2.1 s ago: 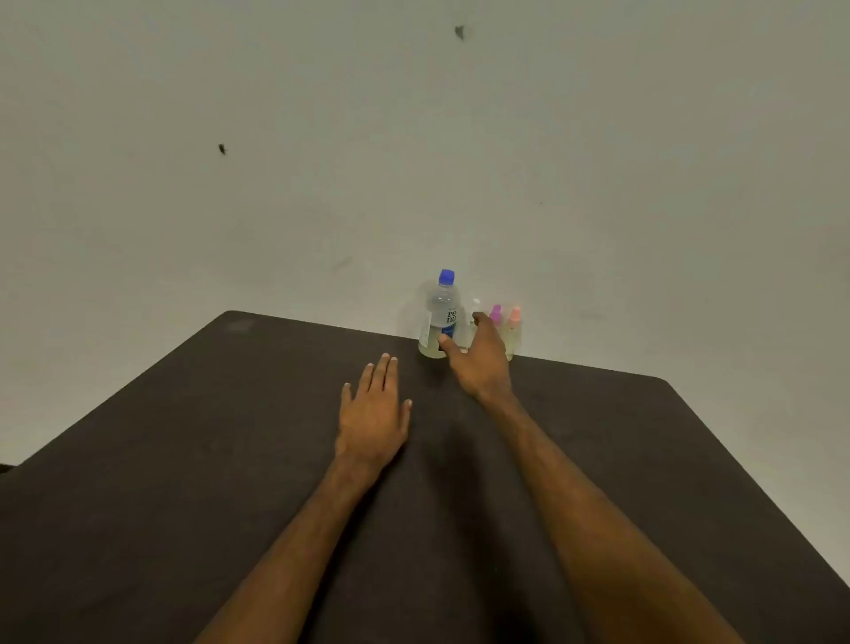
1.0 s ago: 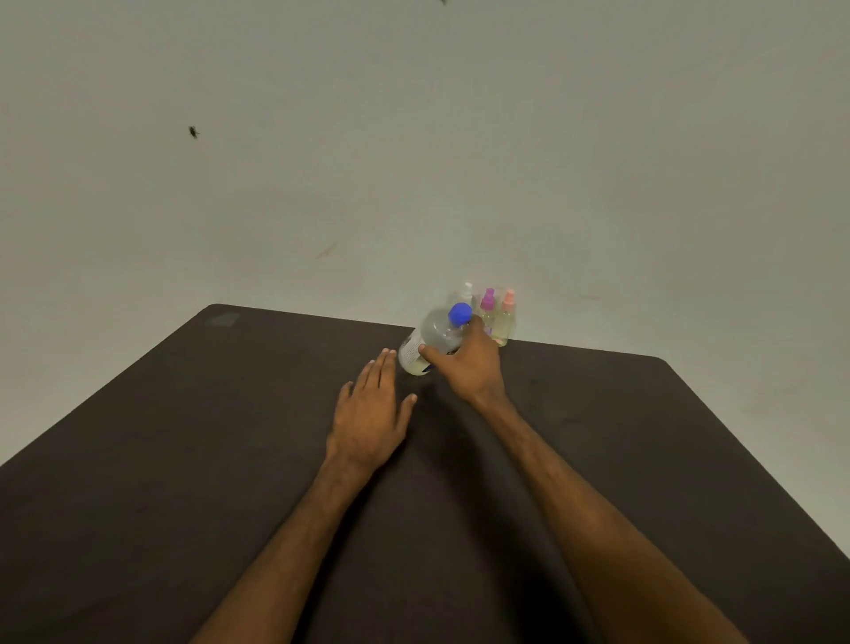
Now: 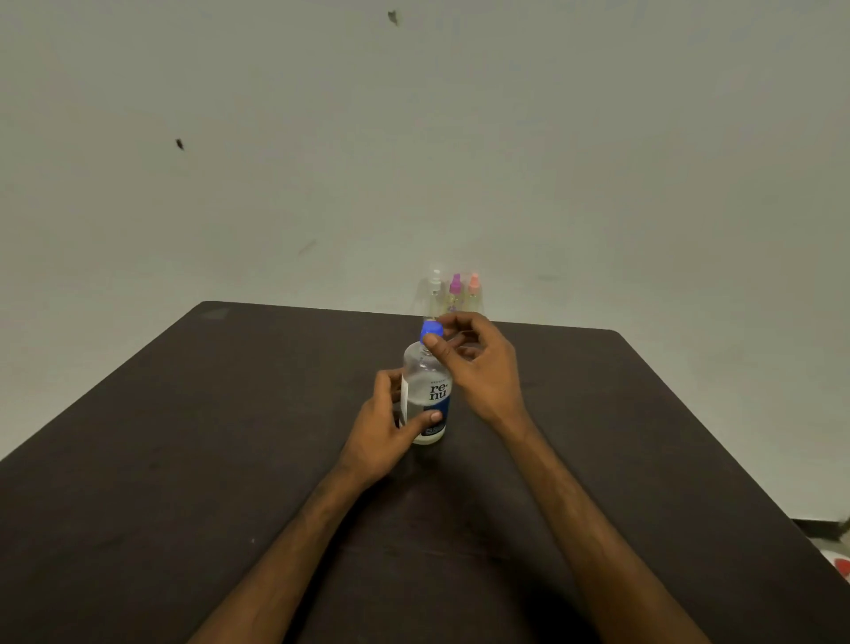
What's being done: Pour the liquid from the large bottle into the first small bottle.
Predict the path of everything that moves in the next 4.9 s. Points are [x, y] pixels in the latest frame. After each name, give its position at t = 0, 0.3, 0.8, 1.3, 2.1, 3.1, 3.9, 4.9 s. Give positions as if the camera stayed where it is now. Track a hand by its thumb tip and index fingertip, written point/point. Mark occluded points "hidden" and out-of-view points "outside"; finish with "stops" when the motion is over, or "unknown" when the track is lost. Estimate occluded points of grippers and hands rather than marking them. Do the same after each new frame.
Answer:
blue bottle cap: [432, 331] [435, 331] [434, 328] [434, 328] [476, 391] [463, 421] stops
small clear bottle: [436, 296] [436, 296] [436, 296] [436, 296] [436, 296] [436, 296] [436, 296] [384, 285]
white spray pump with tube: [437, 276] [437, 276] [437, 276] [437, 276] [437, 276] [437, 276] [437, 276] [413, 251]
left hand: [437, 415]/[415, 374] [435, 409]/[419, 364] [437, 409]/[419, 364] [434, 409]/[418, 364] [438, 416]/[419, 369] [386, 405]/[368, 369] [389, 373]/[371, 348] [347, 353]/[345, 341]
right hand: [427, 338]/[440, 321] [441, 332]/[433, 322] [432, 336]/[424, 316] [429, 337]/[423, 318] [467, 398]/[482, 380] [484, 404]/[489, 393] [439, 291]/[448, 267] [399, 259]/[408, 244]

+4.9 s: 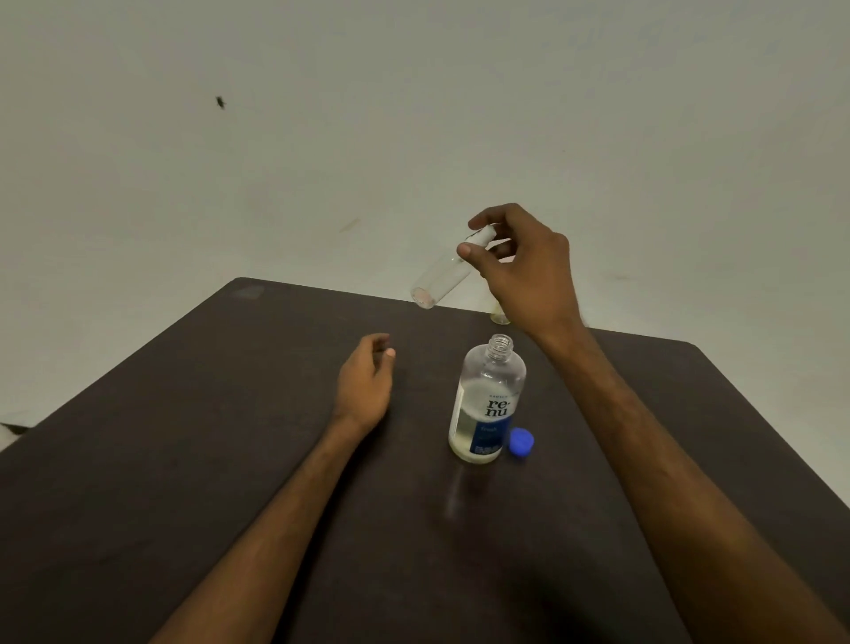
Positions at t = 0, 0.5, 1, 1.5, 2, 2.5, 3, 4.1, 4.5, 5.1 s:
small clear bottle: [444, 276] [350, 459] [366, 459] [365, 464] [360, 458] [361, 457] [362, 459] [358, 445] [305, 413] [314, 416]
white spray pump with tube: [483, 236] [377, 414] [415, 440] [413, 444] [406, 434] [410, 437] [412, 440] [424, 434] [436, 452] [454, 484]
left hand: [388, 349]/[386, 335] [354, 419]/[378, 424] [390, 469]/[386, 441] [394, 471]/[392, 452] [386, 465]/[382, 440] [386, 465]/[382, 442] [384, 465]/[382, 441] [368, 457]/[362, 422] [326, 421]/[311, 392] [336, 423]/[315, 391]
right hand: [465, 245]/[476, 228] [365, 428]/[375, 400] [395, 437]/[400, 441] [403, 455]/[398, 424] [395, 456]/[399, 415] [401, 448]/[402, 426] [402, 443]/[403, 423] [414, 443]/[416, 422] [430, 456]/[438, 447] [442, 480]/[459, 480]

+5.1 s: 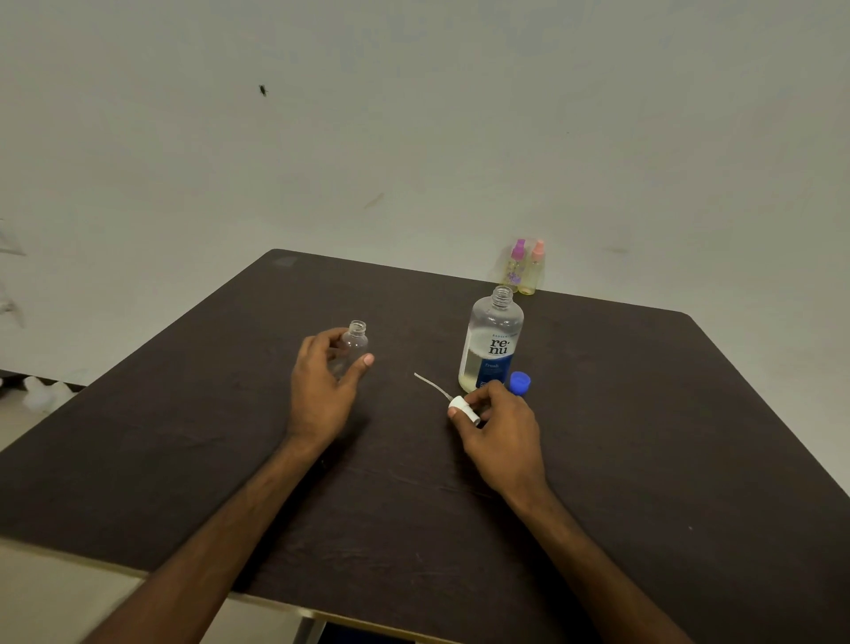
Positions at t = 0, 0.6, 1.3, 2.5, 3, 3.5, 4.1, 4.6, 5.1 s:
large clear renu bottle: [491, 343] [491, 343] [480, 334] [451, 327] [455, 320] [455, 318] [454, 313] stops
small clear bottle: [351, 349] [362, 352] [389, 329] stops
left hand: [367, 357]/[350, 333] [377, 358]/[361, 332] [401, 337]/[386, 313] [410, 342]/[397, 317] stops
right hand: [453, 404]/[466, 405] [490, 371]/[509, 370] [453, 338]/[489, 296] [440, 352]/[453, 288] [452, 344]/[451, 282] [454, 343]/[448, 279] [455, 339]/[445, 276] stops

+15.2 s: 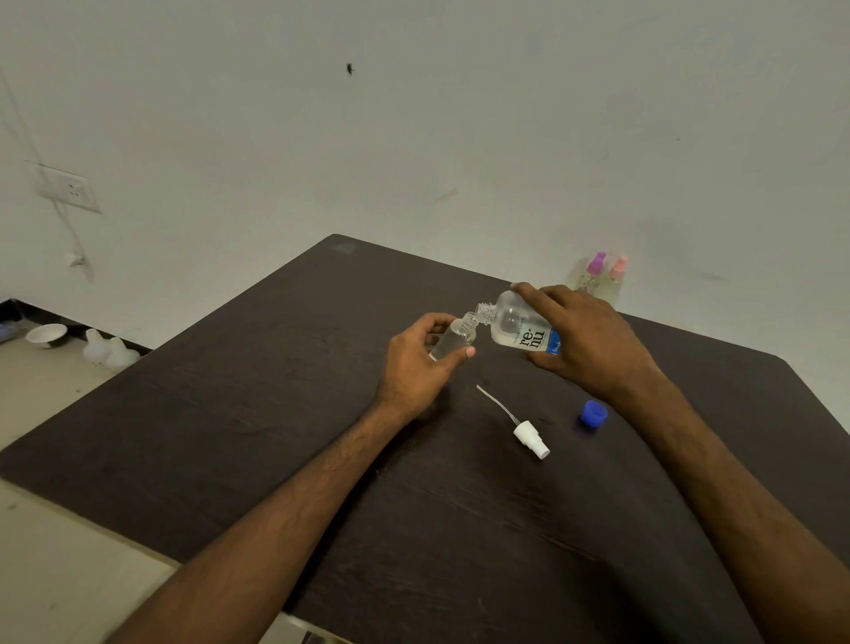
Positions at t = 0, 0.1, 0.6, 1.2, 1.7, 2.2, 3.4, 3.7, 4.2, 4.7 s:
large clear renu bottle: [525, 327] [523, 328] [518, 336] [547, 335] [572, 362] stops
small clear bottle: [453, 339] [455, 337] [453, 335] [452, 341] [462, 370] [467, 378] [435, 384] stops
white spray pump with tube: [530, 438] [530, 438] [530, 438] [530, 438] [530, 438] [535, 435] [531, 328] [504, 323] [445, 346] [446, 346]
left hand: [474, 350]/[457, 322] [474, 350]/[457, 322] [470, 342]/[451, 313] [468, 347]/[449, 319] [480, 376]/[463, 347] [485, 392]/[469, 358] [454, 394]/[434, 361] stops
right hand: [524, 355]/[519, 285] [520, 358]/[519, 286] [494, 356]/[521, 295] [492, 342]/[539, 302] [534, 397]/[549, 401] [523, 436]/[544, 433] [528, 344]/[536, 317] [505, 335]/[505, 307] [447, 353]/[444, 336] [441, 366]/[441, 338]

